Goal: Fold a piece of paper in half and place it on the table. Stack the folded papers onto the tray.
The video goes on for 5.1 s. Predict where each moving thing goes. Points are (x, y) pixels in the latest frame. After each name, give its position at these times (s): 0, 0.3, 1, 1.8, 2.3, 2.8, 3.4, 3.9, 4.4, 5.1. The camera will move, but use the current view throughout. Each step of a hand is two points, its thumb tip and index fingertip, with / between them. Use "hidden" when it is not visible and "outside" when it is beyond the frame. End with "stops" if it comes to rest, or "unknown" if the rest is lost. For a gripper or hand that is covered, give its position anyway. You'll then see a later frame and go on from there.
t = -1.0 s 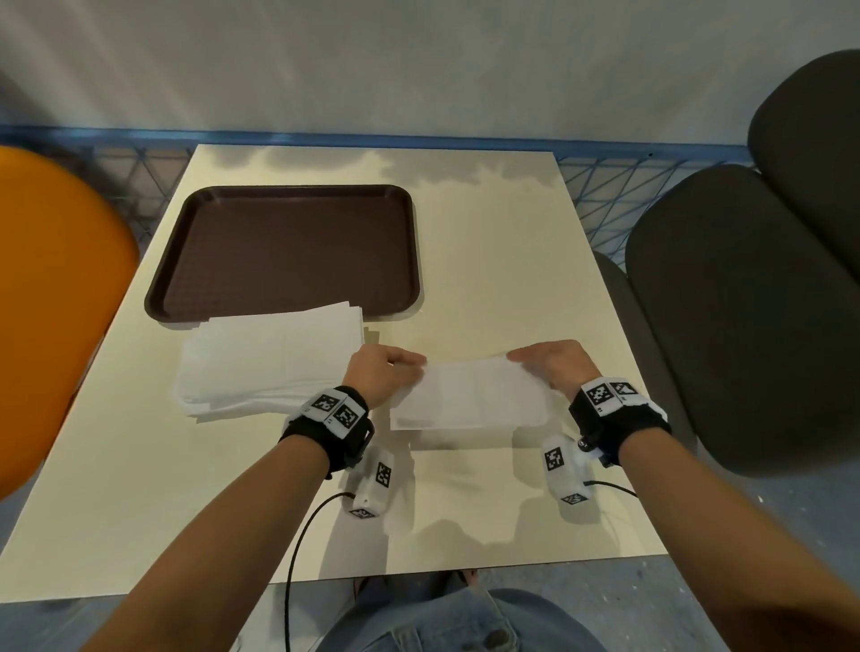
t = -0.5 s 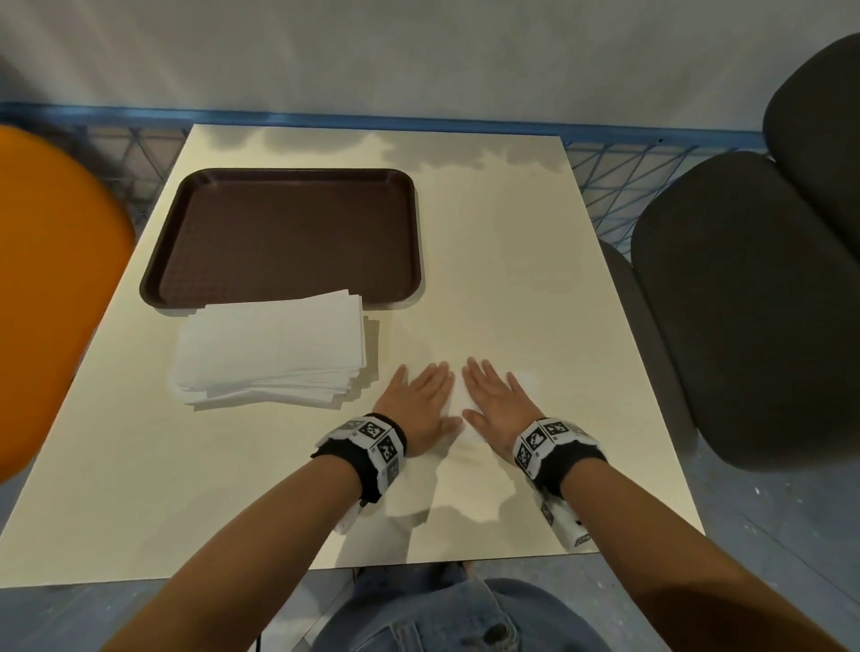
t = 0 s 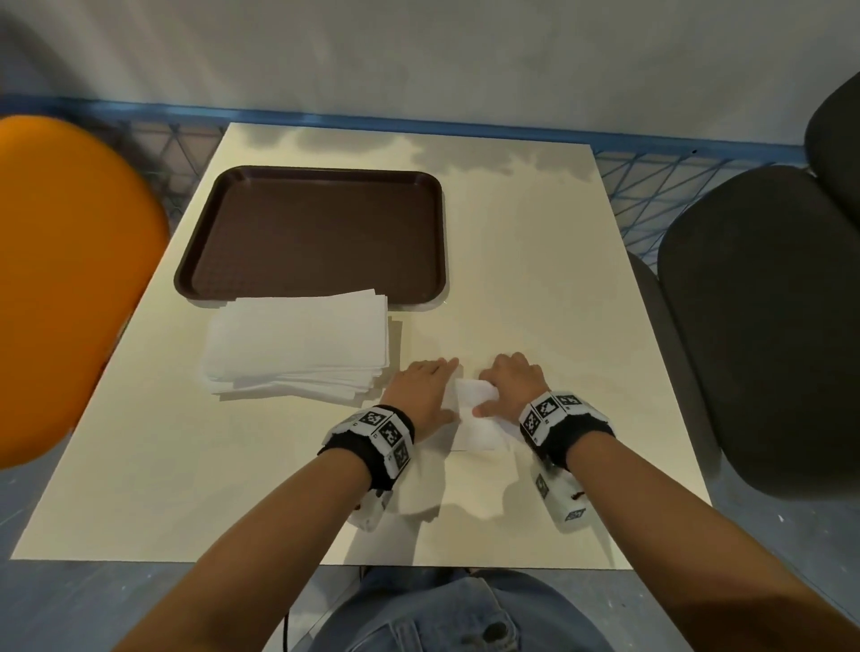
single white paper napkin: (473, 411) (432, 362) (303, 331) hidden hidden hidden hidden hidden hidden hidden
stack of folded white paper napkins: (297, 344) (297, 344) (297, 344) (270, 349) (231, 320) (247, 282) (237, 271) (267, 282) (325, 244) (363, 230)
left hand: (461, 410)/(456, 352) (417, 352)/(407, 340) (257, 319)/(212, 300) (261, 333)/(230, 347) (254, 296)/(230, 251) (270, 257)/(236, 270) (274, 252)/(276, 249) (298, 281)/(300, 263) (324, 265)/(290, 243) (335, 251)/(296, 227)
right hand: (470, 407)/(477, 383) (438, 358)/(454, 347) (351, 321)/(377, 290) (319, 366)/(381, 306) (267, 336)/(279, 296) (264, 269)/(303, 250) (242, 275)/(267, 264) (299, 295)/(303, 273) (363, 246)/(381, 234) (409, 246)/(446, 214)

